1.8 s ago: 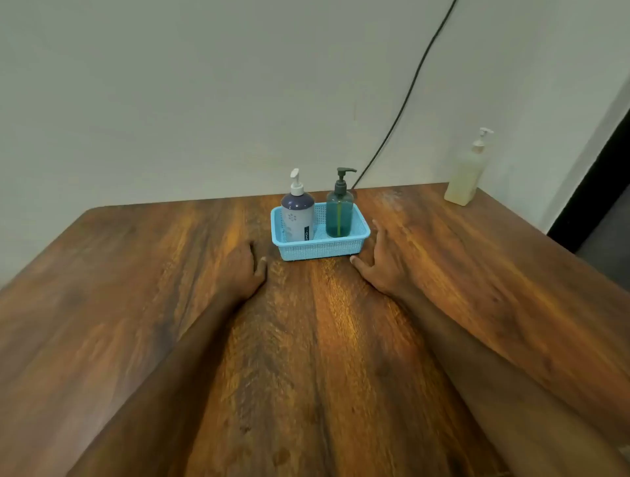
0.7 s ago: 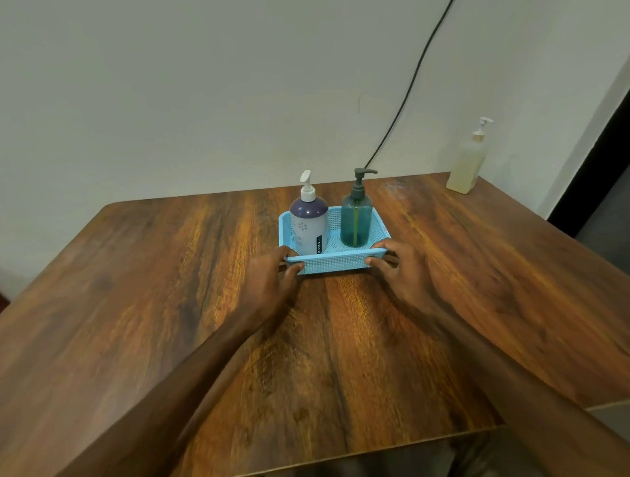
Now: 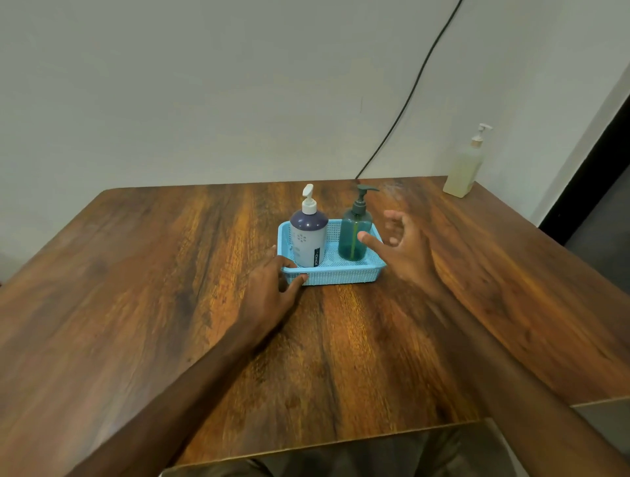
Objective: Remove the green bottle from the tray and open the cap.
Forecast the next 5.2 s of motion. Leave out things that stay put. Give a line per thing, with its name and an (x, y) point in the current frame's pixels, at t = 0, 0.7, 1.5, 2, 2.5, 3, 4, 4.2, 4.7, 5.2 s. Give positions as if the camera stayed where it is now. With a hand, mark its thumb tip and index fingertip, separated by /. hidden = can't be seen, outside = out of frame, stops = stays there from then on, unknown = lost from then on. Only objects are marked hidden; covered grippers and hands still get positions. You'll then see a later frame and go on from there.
green translucent bottle: (354, 235) (392, 230) (397, 282) stops
dark green pump cap with yellow tube: (360, 201) (409, 188) (406, 245) stops
white translucent square bottle: (464, 170) (464, 170) (464, 170) (464, 170) (464, 170) (464, 170) (464, 173) (477, 185) (501, 268) (493, 302)
white pump cap with tube: (478, 137) (478, 137) (478, 137) (478, 137) (478, 137) (478, 137) (475, 136) (491, 139) (528, 210) (512, 245)
left hand: (305, 276)/(295, 264) (304, 276)/(294, 270) (318, 293)/(302, 264) (375, 252)/(379, 248) (398, 245)/(395, 234) (398, 245)/(406, 223) (397, 243)/(402, 222) (408, 215)/(411, 203) (426, 188)/(419, 186) (407, 290)/(402, 286)
right hand: (362, 235)/(385, 213) (385, 225)/(403, 203) (386, 286)/(411, 254) (406, 286)/(424, 252) (438, 249)/(447, 231) (453, 191)/(484, 177) (452, 182)/(480, 170) (463, 193)/(496, 176) (484, 286)/(527, 262) (471, 317)/(524, 296)

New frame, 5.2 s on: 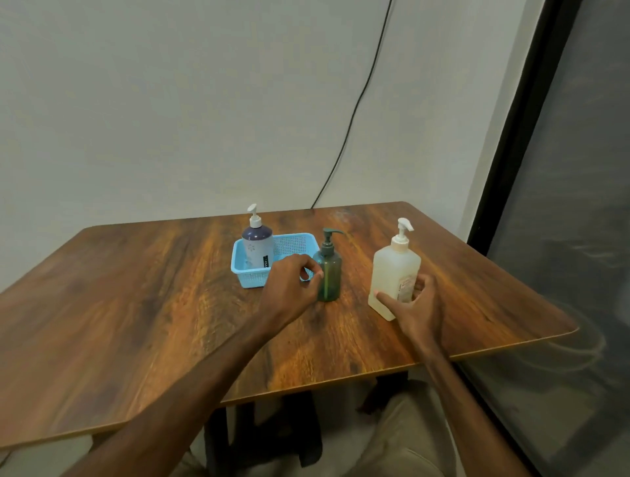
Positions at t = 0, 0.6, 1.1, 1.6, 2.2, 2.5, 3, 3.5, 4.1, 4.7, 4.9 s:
green translucent bottle: (328, 275) (328, 275) (328, 275) (305, 286) (303, 289) stops
dark green pump cap with yellow tube: (328, 244) (328, 244) (329, 246) (307, 253) (304, 255) (300, 253) (299, 253) (301, 253) (300, 255) (299, 252) (299, 240)
left hand: (321, 273)/(317, 270) (313, 269)/(309, 247) (323, 277)/(318, 246) (316, 287)/(305, 256) (313, 287)/(302, 255) stops
right hand: (377, 294)/(415, 275) (312, 273)/(340, 246) (312, 260)/(325, 245) (293, 264)/(310, 245) (298, 265)/(298, 251) (291, 267)/(305, 249) (288, 264)/(299, 244) (289, 262)/(301, 244) (301, 260)/(298, 244) (294, 264)/(302, 246) (297, 251)/(302, 233)

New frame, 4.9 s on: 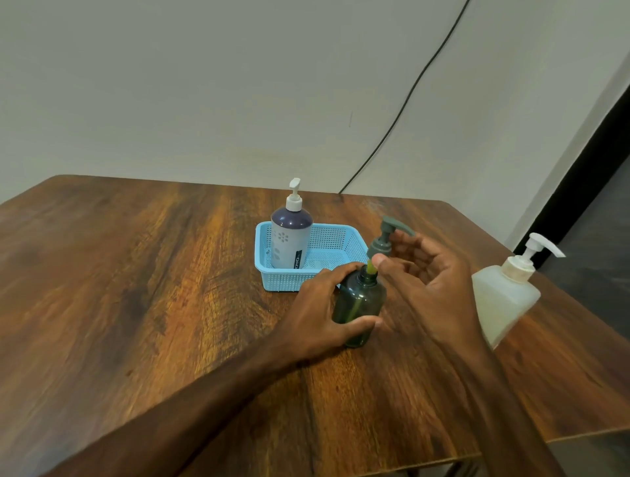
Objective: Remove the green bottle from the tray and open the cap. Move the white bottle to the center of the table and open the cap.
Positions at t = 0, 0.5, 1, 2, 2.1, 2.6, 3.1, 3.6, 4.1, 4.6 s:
dark green pump cap with yellow tube: (382, 243) (380, 243) (434, 151) (387, 269) (384, 269) (389, 278) (388, 282) (429, 288) stops
white translucent square bottle: (502, 303) (502, 303) (502, 303) (502, 303) (502, 303) (502, 303) (502, 303) (502, 303) (502, 303) (490, 318)
left hand: (381, 319)/(363, 259) (381, 321)/(364, 262) (380, 321)/(367, 263) (381, 321)/(361, 260) (380, 321)/(362, 260) (383, 321)/(363, 258) (381, 321)/(360, 258) (388, 322)/(353, 250) (475, 294)/(474, 274) (530, 265)/(520, 271)
right hand: (378, 259)/(390, 234) (375, 259)/(383, 232) (423, 161)/(433, 150) (380, 273)/(385, 284) (379, 272)/(385, 288) (385, 279)/(387, 279) (370, 281)/(374, 272) (380, 284)/(398, 278) (506, 296)/(512, 281) (476, 301)/(512, 275)

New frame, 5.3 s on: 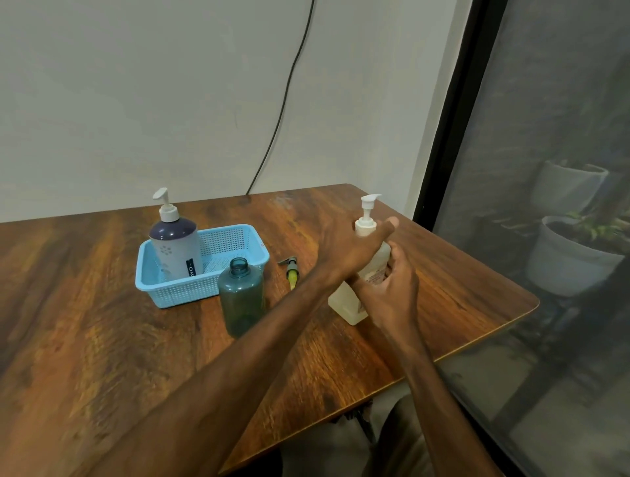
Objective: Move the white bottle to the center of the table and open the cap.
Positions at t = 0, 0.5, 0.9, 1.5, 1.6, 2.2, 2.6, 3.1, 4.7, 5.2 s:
white pump cap with tube: (366, 222) (365, 221) (367, 221) (366, 219) (361, 199) (369, 213) (367, 219) (347, 149) (313, 213) (310, 238)
left hand: (397, 218)/(376, 237) (379, 235)/(357, 229) (392, 221)/(377, 244) (380, 224)/(368, 214) (373, 207)/(364, 199) (384, 221)/(372, 213) (380, 223)/(371, 223) (364, 144)/(356, 156) (329, 210)/(311, 207) unknown

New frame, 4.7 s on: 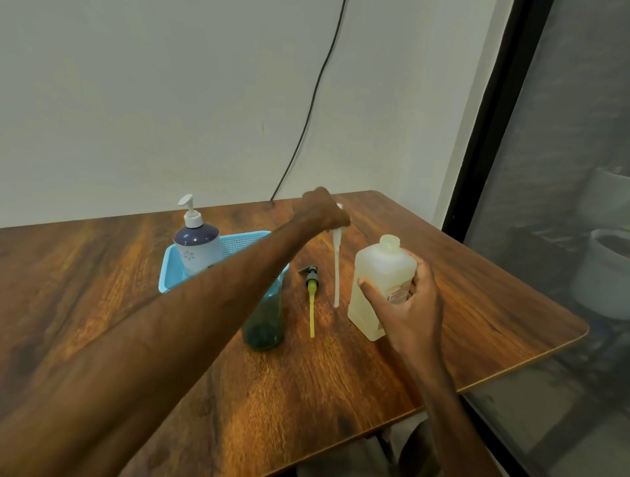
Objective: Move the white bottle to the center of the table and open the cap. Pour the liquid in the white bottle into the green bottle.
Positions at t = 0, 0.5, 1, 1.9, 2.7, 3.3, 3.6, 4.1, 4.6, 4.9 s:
green translucent bottle: (263, 317) (263, 317) (263, 317) (227, 321) (191, 326) (196, 329) (195, 330) (203, 329) (209, 322) (203, 319)
white translucent square bottle: (381, 290) (382, 289) (383, 290) (361, 312) (349, 318) (349, 322) (349, 322) (355, 314) (350, 299) (343, 292)
white pump cap with tube: (337, 221) (326, 244) (314, 269) stops
right hand: (360, 282)/(405, 249) (362, 281)/(405, 251) (361, 281)/(406, 250) (340, 310)/(378, 261) (330, 343)/(351, 274) (332, 354)/(346, 280) (335, 357)/(344, 286) (343, 355)/(349, 284) (345, 338)/(347, 271) (341, 331)/(338, 265)

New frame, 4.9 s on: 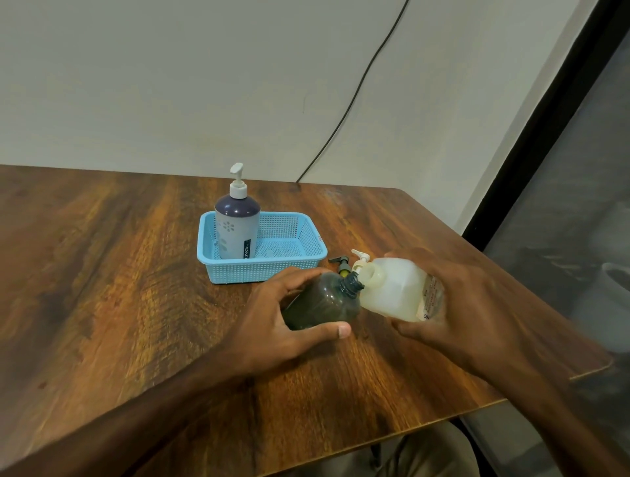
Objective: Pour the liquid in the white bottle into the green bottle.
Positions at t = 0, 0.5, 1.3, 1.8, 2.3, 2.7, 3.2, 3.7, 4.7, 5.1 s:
white translucent square bottle: (398, 290) (395, 283) (394, 280) (393, 278) stops
right hand: (391, 328)/(395, 261) (390, 320)/(389, 252) (388, 319)/(383, 250) (392, 313)/(383, 248) (393, 312)/(384, 247) (393, 310)/(382, 245) (391, 310)/(380, 245) (392, 309)/(376, 245) (391, 307)/(378, 239) (390, 308)/(374, 239)

